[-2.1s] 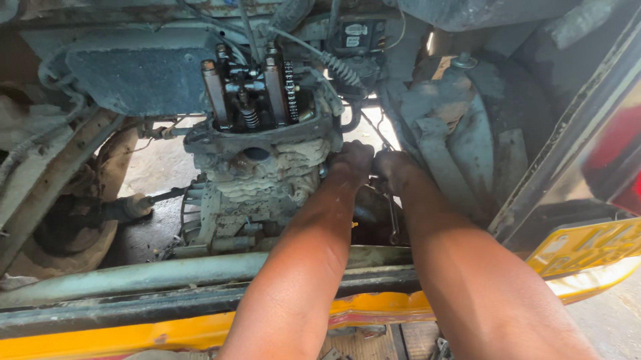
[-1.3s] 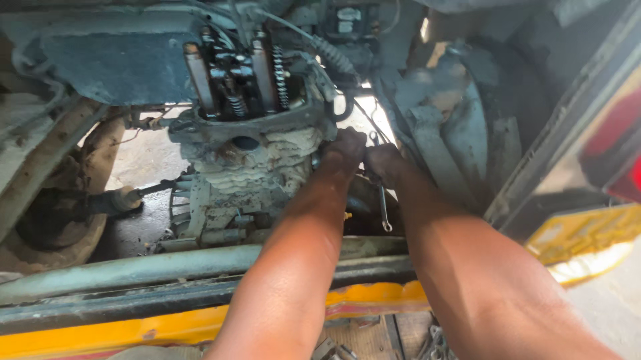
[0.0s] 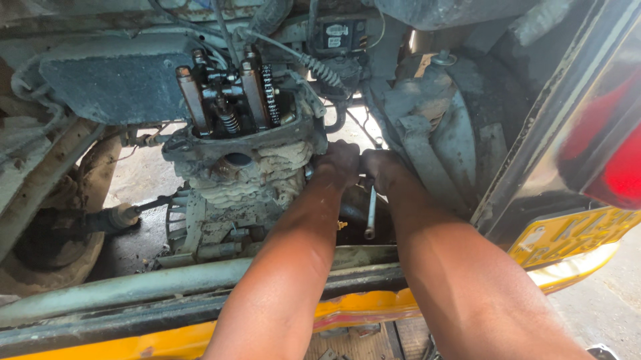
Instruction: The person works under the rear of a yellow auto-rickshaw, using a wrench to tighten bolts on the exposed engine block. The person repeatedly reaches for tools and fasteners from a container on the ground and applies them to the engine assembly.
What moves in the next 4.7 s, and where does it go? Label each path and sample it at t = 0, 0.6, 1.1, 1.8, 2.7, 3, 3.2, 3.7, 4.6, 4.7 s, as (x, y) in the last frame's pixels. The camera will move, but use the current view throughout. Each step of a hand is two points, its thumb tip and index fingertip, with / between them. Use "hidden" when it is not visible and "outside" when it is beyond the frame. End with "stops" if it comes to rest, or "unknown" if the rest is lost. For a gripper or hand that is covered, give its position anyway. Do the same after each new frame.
long steel ring spanner: (373, 198) (376, 201) (377, 201) (378, 202) (386, 204) (375, 199) (379, 198) (375, 194) (377, 199) (377, 199)
steel socket with extension: (363, 177) (362, 166) (359, 167) (362, 170) (360, 162) stops

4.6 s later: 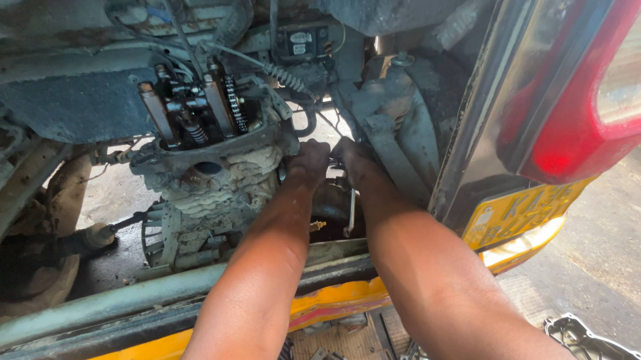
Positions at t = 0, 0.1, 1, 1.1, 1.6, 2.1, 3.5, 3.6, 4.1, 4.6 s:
long steel ring spanner: (353, 198) (353, 198) (353, 198) (354, 198) (356, 197) (352, 197) (352, 119) (370, 153) (551, 295) (523, 276)
steel socket with extension: (335, 162) (334, 162) (334, 163) (335, 162) (336, 165) (336, 165) (378, 114) (414, 150) (582, 293) (503, 306)
small dark bolt: hidden hidden hidden hidden hidden hidden (341, 221) (357, 268) (390, 355) hidden
left hand: (319, 164)/(321, 158) (320, 164)/(322, 156) (317, 165)/(317, 164) (315, 161)/(315, 161) (314, 157)/(313, 160) (313, 158)/(311, 160) (344, 211)/(359, 201) (372, 256)/(385, 256) (410, 344)/(418, 357) (462, 323)/(459, 326)
right hand: (334, 153)/(338, 160) (335, 152)/(333, 160) (332, 155)/(332, 162) (334, 153)/(331, 159) (339, 152)/(337, 156) (341, 150)/(341, 153) (364, 121)/(342, 121) (385, 156)/(364, 153) (597, 260)/(591, 261) (505, 274)/(498, 276)

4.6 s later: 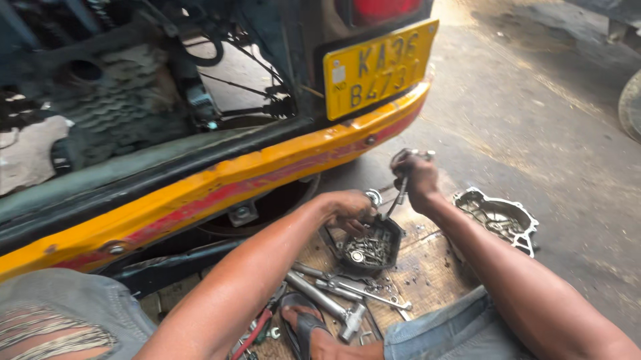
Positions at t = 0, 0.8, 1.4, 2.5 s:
long steel ring spanner: (414, 160) (272, 120) hidden hidden
steel socket with extension: (402, 188) (228, 96) hidden hidden
left hand: (373, 209)/(373, 215) (213, 107)/(241, 102) (257, 121)/(257, 115) (258, 118)/(256, 115)
right hand: (400, 162)/(396, 165) (240, 57)/(240, 66) (259, 78)/(270, 77) (248, 80)/(259, 78)

